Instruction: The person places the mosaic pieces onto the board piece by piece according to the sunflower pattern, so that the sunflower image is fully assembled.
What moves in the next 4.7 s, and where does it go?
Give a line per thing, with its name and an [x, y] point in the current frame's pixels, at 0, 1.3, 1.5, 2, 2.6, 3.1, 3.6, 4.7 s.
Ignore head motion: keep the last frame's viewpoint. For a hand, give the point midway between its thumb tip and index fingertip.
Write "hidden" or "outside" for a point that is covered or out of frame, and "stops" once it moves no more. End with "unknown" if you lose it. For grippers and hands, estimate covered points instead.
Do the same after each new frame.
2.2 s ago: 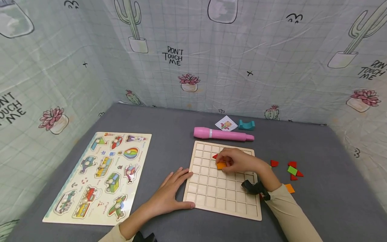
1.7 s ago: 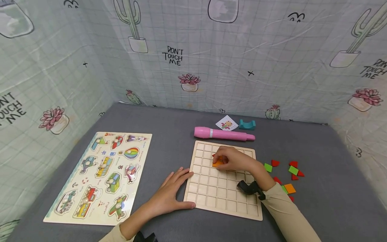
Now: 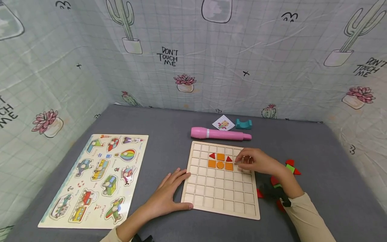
orange square tile: hidden [286, 187] [285, 186] [281, 182] [278, 176] [262, 174] [245, 175] [220, 173]
right hand: [237, 166] [285, 185] [285, 185] [282, 183] [278, 178] [261, 176] [244, 177] [220, 176]

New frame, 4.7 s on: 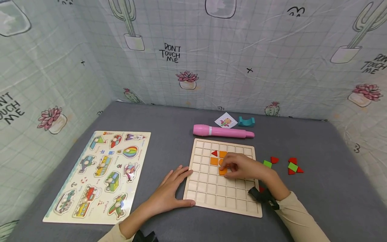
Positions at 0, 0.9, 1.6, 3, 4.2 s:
right hand: [222, 174] [217, 158] [213, 156] [254, 159] [290, 174]

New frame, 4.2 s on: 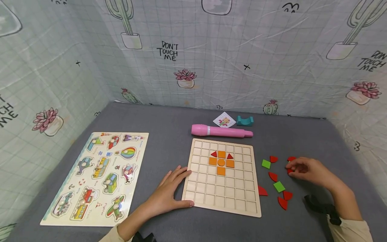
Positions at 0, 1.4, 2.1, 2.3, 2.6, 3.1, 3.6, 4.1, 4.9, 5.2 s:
red triangle tile: [290, 171] [261, 167] [235, 173] [231, 174] stops
right hand: [289, 173] [261, 170] [234, 176] [231, 177] [228, 177] [229, 177] [228, 175] [243, 170] [282, 167] [290, 167]

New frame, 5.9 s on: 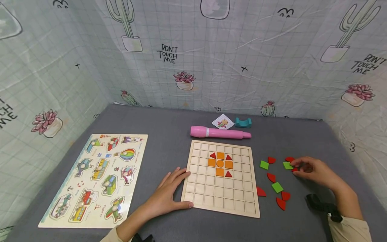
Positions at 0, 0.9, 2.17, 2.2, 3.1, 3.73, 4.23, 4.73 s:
red triangle tile: [295, 169] [288, 165] [231, 167] [230, 167] [212, 170] stops
right hand: [294, 170] [287, 169] [229, 171] [228, 171] [210, 174] stops

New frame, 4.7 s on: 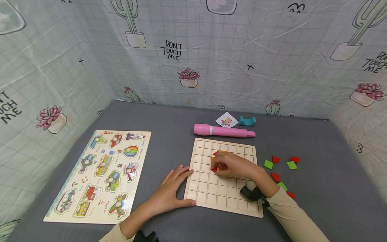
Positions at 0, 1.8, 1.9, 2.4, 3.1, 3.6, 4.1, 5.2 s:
green square tile: [268, 164] [268, 164] [268, 164] [268, 164] [268, 164] [269, 164] [268, 165] [241, 176]
right hand: [213, 172] [230, 174] [231, 175] [244, 173] [270, 167] [269, 167] [266, 167] [238, 180]

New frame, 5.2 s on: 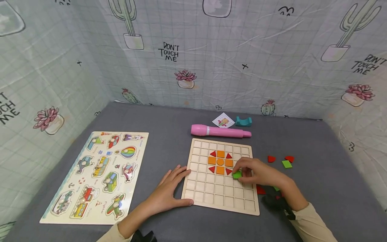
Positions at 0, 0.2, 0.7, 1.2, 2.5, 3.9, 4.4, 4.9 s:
green square tile: [237, 175] [232, 179] [223, 180] [220, 179] stops
red quarter-circle tile: [271, 176] [271, 176] [271, 176] [271, 176] hidden [263, 173] [257, 172] [240, 178]
right hand: [234, 179] [230, 182] [221, 184] [218, 183] [253, 175] [261, 175] [255, 175] [238, 181]

